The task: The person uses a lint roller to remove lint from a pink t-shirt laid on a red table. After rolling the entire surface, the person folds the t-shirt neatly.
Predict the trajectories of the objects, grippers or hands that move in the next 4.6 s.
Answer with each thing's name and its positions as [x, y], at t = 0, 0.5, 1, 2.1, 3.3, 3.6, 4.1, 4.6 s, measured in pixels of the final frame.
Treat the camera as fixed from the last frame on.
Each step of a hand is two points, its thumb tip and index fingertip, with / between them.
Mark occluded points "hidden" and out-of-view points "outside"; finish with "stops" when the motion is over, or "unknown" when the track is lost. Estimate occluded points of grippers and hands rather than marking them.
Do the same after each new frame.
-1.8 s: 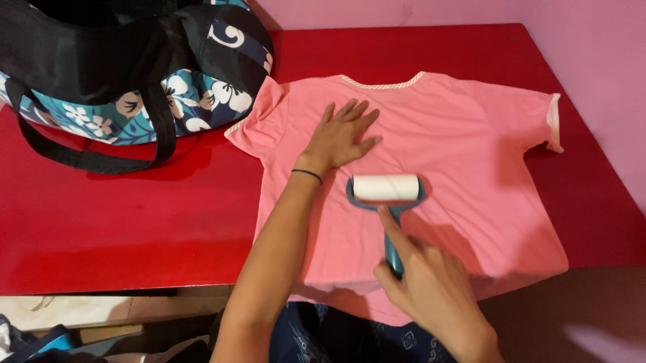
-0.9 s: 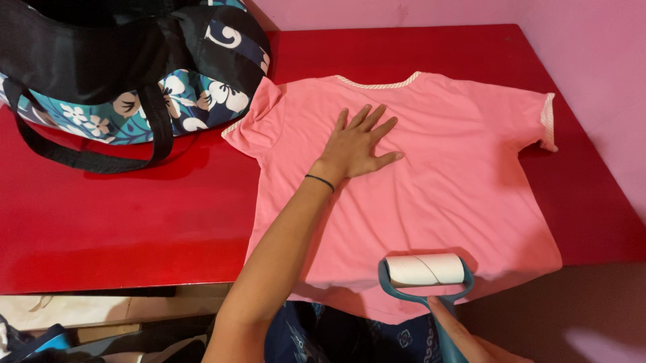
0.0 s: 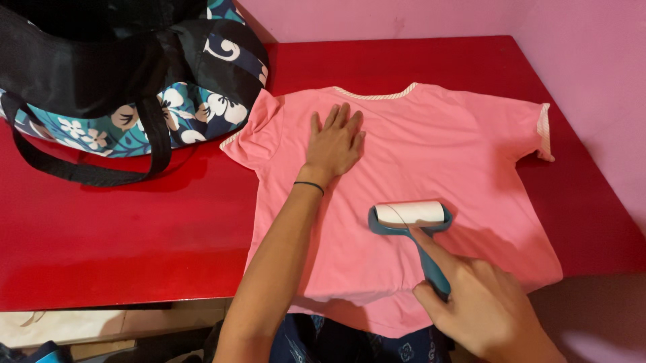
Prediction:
teal-handled lint roller: [412, 226] [391, 135] [380, 106] [405, 237] [438, 255] [438, 237] [433, 192] [422, 135]
left hand: [360, 135]/[357, 114] [347, 132]/[342, 101] [344, 130]/[344, 103] [379, 139]/[365, 98] [399, 157]/[382, 123] [393, 151]/[377, 120] [378, 143]/[370, 119] [374, 143]/[363, 116]
right hand: [419, 283]/[410, 220] [396, 177]/[392, 134] [383, 150]/[382, 104] [414, 307]/[410, 238] [454, 329]/[449, 267] [453, 305]/[453, 250] [447, 237]/[444, 198] [434, 162]/[424, 136]

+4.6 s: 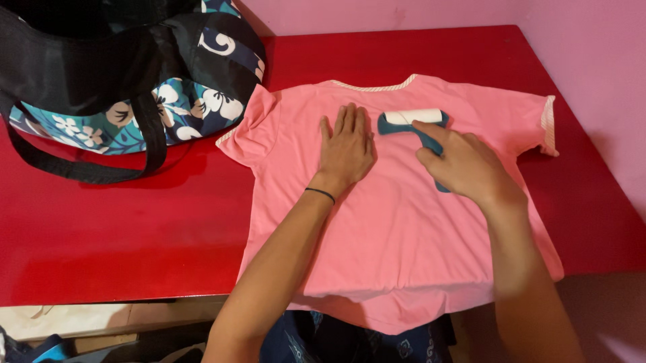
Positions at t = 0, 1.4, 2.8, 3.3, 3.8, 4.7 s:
teal-handled lint roller: [416, 127] [430, 202] [479, 259] [472, 215] [463, 175] [432, 97]
left hand: [369, 137]/[358, 109] [377, 134]/[376, 105] [421, 183]/[416, 147] [408, 174]/[407, 143] [408, 173]/[392, 137] [403, 159]/[391, 128]
right hand: [428, 154]/[418, 128] [431, 262]/[432, 204] [498, 339]/[490, 272] [480, 261]/[474, 210] [474, 219]/[471, 181] [435, 127]/[434, 96]

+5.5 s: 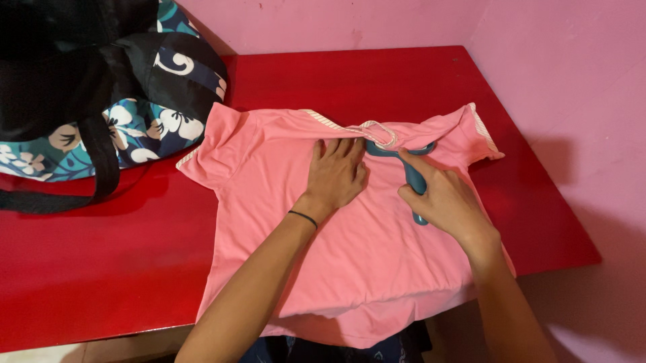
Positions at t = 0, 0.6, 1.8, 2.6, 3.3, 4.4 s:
teal-handled lint roller: [404, 155] [404, 161] [414, 197] [437, 264] [449, 316] [484, 242]
left hand: [362, 167]/[359, 137] [362, 163]/[362, 139] [380, 125]/[362, 107] [423, 136]/[409, 105] [438, 157]/[429, 122] [419, 219]/[405, 177]
right hand: [405, 189]/[403, 150] [401, 200]/[400, 158] [412, 251]/[412, 198] [444, 339]/[438, 279] [471, 359]/[465, 296] [506, 302]/[502, 253]

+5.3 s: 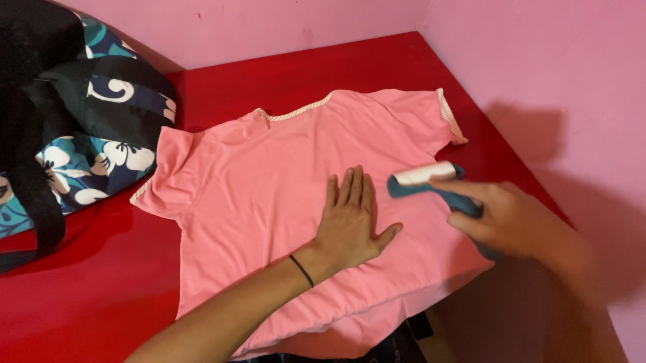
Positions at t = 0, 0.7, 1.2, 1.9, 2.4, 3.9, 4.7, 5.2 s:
teal-handled lint roller: [430, 186] [383, 105] [408, 155] [403, 139] [406, 146] [454, 244] [416, 161] [384, 134]
left hand: [397, 227]/[365, 176] [392, 227]/[381, 182] [391, 224]/[376, 179] [369, 120]/[358, 118] [354, 97]/[351, 100] [400, 146]/[384, 114] [274, 225]/[241, 185] [259, 191]/[227, 160]
right hand: [450, 217]/[435, 183] [395, 131]/[384, 103] [419, 187]/[411, 150] [415, 177]/[403, 137] [418, 186]/[404, 146] [479, 310]/[465, 252] [432, 204]/[430, 166] [406, 165]/[401, 137]

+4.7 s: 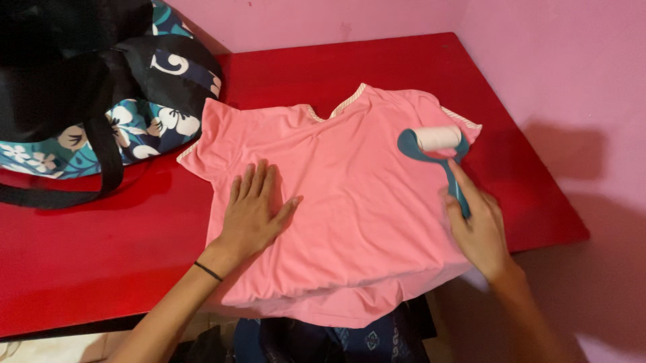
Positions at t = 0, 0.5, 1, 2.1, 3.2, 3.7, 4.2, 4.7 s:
teal-handled lint roller: [438, 153] [409, 128] [398, 95] [393, 66] [496, 233] [503, 260] [498, 245] [495, 241]
pink t-shirt: [341, 204] [332, 195] [334, 174] [334, 159] [346, 180] stops
left hand: [297, 203]/[270, 165] [285, 172]/[259, 141] [284, 131]/[262, 105] [272, 114]/[272, 90] [423, 237]/[414, 198] [437, 231]/[418, 194] [452, 251]/[418, 195] [454, 257]/[418, 196]
right hand: [450, 197]/[451, 159] [428, 159]/[425, 131] [417, 120]/[415, 96] [414, 93]/[410, 70] [529, 288]/[528, 249] [530, 311]/[532, 268] [529, 288]/[524, 247] [524, 276]/[520, 241]

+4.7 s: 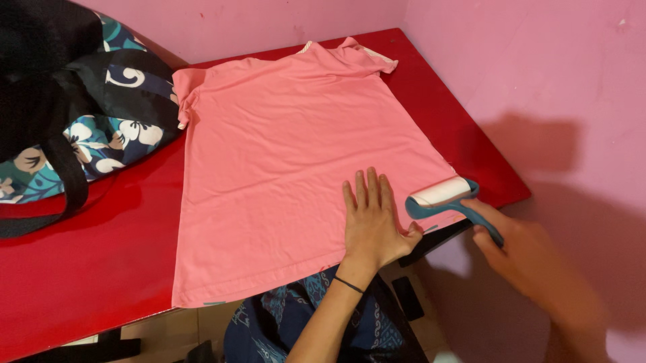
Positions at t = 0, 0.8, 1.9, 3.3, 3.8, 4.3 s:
teal-handled lint roller: [447, 204] [422, 170] [403, 147] [456, 221] [439, 221] [463, 218]
left hand: [416, 226]/[378, 175] [427, 223]/[374, 173] [427, 224]/[371, 173] [397, 222]/[364, 180] [404, 238]/[356, 179] [404, 238]/[355, 179]
right hand: [474, 231]/[468, 201] [448, 190]/[440, 164] [425, 170]/[418, 147] [486, 261]/[479, 219] [471, 265]/[466, 224] [493, 270]/[492, 231]

